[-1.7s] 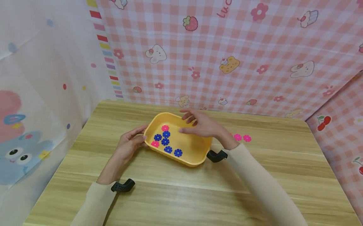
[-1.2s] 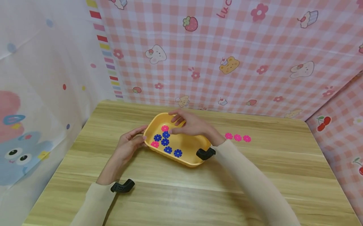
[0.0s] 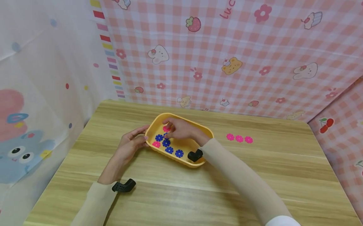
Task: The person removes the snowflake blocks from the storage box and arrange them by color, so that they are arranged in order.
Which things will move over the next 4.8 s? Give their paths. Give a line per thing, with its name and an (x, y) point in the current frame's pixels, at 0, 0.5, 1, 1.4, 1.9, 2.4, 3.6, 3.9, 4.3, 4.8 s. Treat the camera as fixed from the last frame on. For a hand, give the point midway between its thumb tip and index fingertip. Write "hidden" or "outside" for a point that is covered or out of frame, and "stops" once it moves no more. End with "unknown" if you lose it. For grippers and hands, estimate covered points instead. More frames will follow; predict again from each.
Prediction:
pink snowflake block: (166, 129) (168, 132) (169, 131) (169, 132) (170, 134) (172, 134) (198, 127) (205, 127) (215, 128) (232, 127)
right hand: (164, 129) (165, 128) (168, 130) (169, 132) (171, 132) (173, 134) (197, 127) (204, 127) (213, 127) (230, 126)

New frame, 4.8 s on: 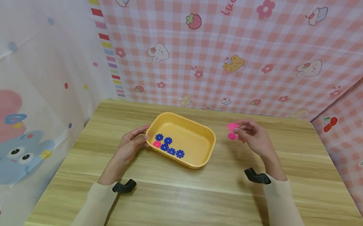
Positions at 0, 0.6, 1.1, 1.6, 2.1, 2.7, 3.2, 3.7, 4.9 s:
pink snowflake block: (233, 127) (253, 128) (259, 133) (260, 139) stops
right hand: (232, 126) (250, 127) (256, 133) (257, 136) (259, 137) (256, 132) (244, 131) (230, 132) (205, 130)

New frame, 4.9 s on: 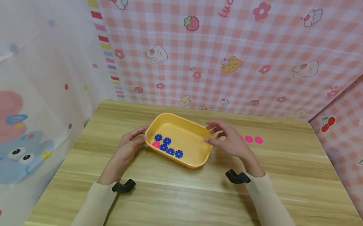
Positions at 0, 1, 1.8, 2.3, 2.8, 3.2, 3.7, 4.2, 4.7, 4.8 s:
pink snowflake block: (156, 144) (156, 144) (156, 144) (156, 144) (156, 144) (156, 143) (160, 138) (165, 135) (172, 134) (174, 134)
right hand: (203, 130) (177, 124) (163, 134) (157, 140) (156, 142) (157, 141) (162, 136) (167, 134) (174, 132) (177, 132)

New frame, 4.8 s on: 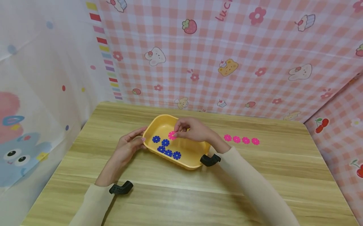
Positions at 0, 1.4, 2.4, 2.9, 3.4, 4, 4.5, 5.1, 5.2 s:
pink snowflake block: (172, 135) (207, 133) (243, 131) (252, 134) (260, 139) (265, 142) stops
right hand: (175, 133) (208, 133) (241, 131) (251, 134) (259, 138) (263, 141) (264, 139) (261, 134) (259, 133)

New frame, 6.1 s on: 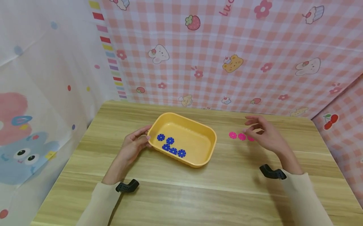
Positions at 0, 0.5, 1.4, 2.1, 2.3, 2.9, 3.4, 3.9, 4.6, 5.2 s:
blue snowflake block: (181, 153) (181, 153) (181, 153) (181, 153) (181, 153) (181, 153) (183, 151) (182, 146) (189, 142) (200, 139)
right hand: (241, 123) (224, 124) (195, 133) (182, 145) (181, 147) (182, 151) (184, 149) (183, 144) (191, 140) (201, 137)

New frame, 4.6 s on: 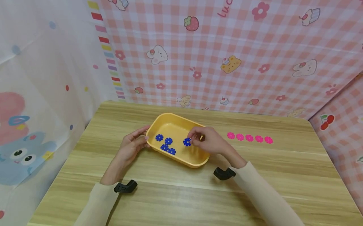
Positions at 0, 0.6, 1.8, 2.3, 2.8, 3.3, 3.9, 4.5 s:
blue snowflake block: (187, 142) (198, 139) (227, 142) (232, 146) (231, 146) (230, 146) (230, 146) hidden
right hand: (189, 140) (199, 137) (227, 141) (232, 144) (232, 143) (231, 138) (220, 132) (200, 133)

